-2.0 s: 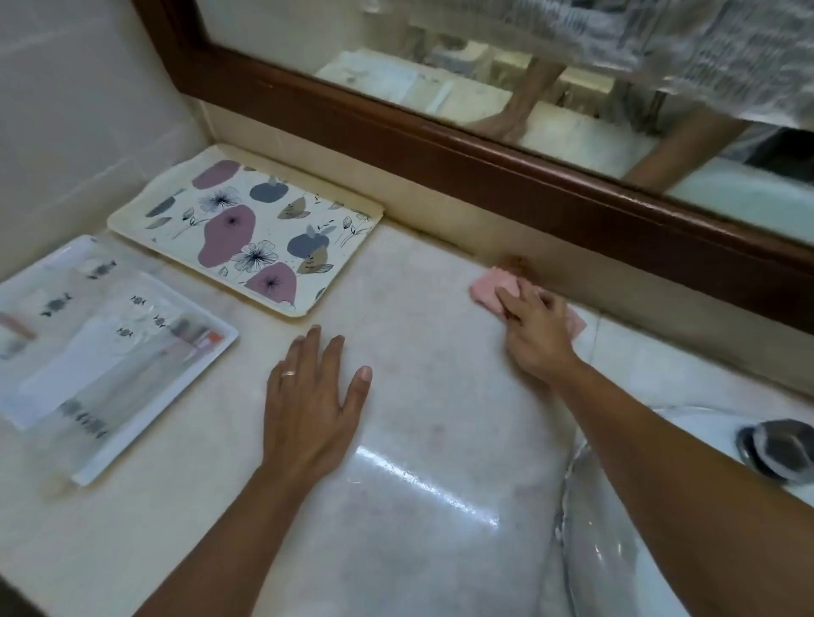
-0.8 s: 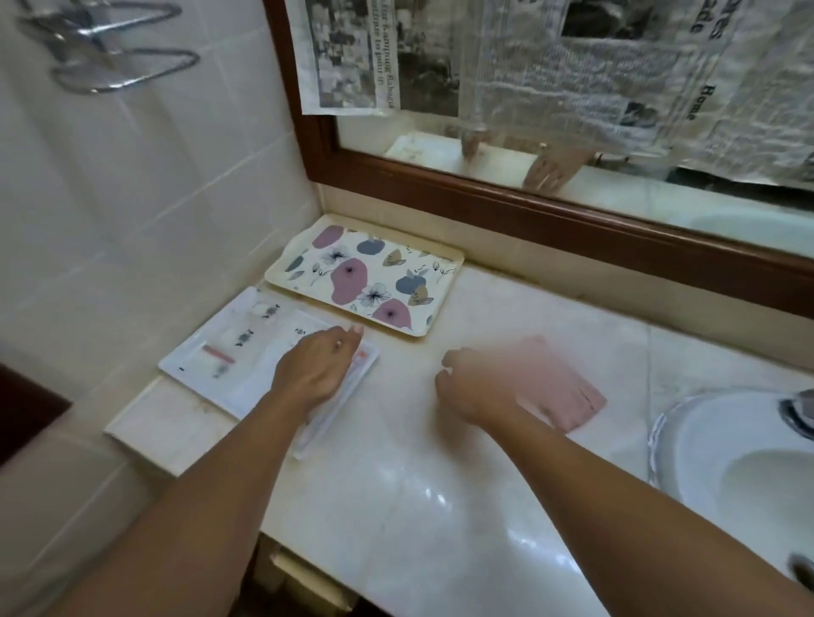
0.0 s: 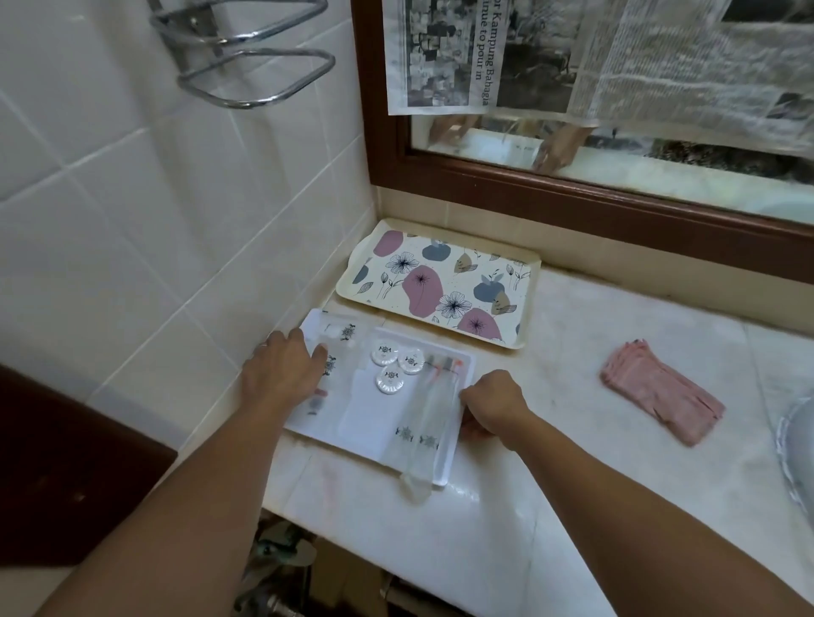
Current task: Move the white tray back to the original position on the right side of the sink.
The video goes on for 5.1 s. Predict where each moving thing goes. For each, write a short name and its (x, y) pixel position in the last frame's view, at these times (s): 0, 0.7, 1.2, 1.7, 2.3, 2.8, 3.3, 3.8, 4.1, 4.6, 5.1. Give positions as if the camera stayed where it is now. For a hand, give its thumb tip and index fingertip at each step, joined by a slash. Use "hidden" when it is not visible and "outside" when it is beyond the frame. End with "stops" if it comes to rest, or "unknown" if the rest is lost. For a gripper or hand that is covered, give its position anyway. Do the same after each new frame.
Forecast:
white tray with toiletries: (373, 394) (382, 393) (406, 386) (521, 388) outside outside outside outside outside outside outside
left hand: (319, 345)/(296, 346) (292, 372)/(287, 365) (305, 344)/(307, 346) (426, 328)/(428, 335) (764, 418)/(766, 426) outside outside outside outside outside outside
right hand: (474, 401)/(468, 411) (480, 374)/(489, 393) (514, 381)/(523, 402) (667, 402)/(650, 422) outside outside outside outside outside outside outside

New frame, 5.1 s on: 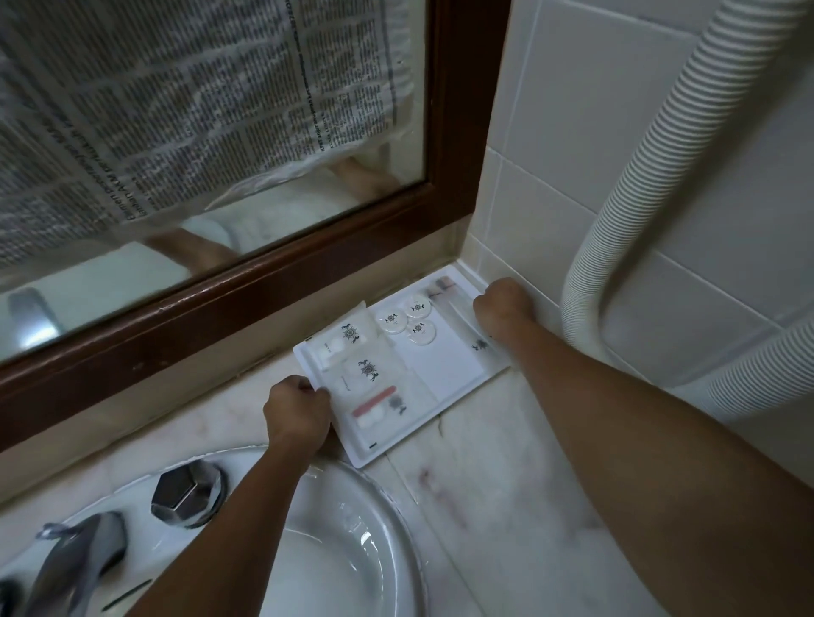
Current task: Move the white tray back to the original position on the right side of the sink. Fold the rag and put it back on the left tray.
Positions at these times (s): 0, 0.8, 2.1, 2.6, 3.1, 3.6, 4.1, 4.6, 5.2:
white tray with toiletries: (402, 361) (414, 353) (406, 323) (406, 323) (406, 323) hidden hidden hidden hidden
left hand: (315, 392)/(320, 399) (321, 393)/(326, 399) (291, 402)/(287, 416) outside unknown
right hand: (490, 302)/(492, 303) (484, 380)/(478, 387) (441, 382)/(438, 389) outside outside outside outside unknown

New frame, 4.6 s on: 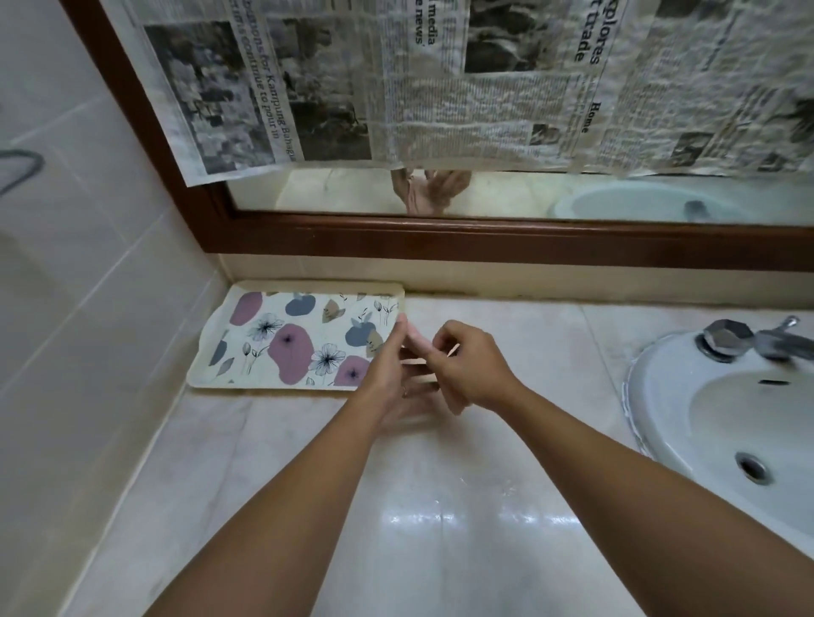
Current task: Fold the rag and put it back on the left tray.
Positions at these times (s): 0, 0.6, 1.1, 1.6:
pink rag: (432, 366) (355, 379) (367, 344) (367, 347)
left hand: (410, 317)/(437, 348) (344, 356)/(357, 353) (344, 340)/(341, 330) (334, 386)/(319, 344)
right hand: (413, 339)/(435, 360) (366, 351)/(364, 362) (385, 326)/(385, 333) (349, 365)/(358, 343)

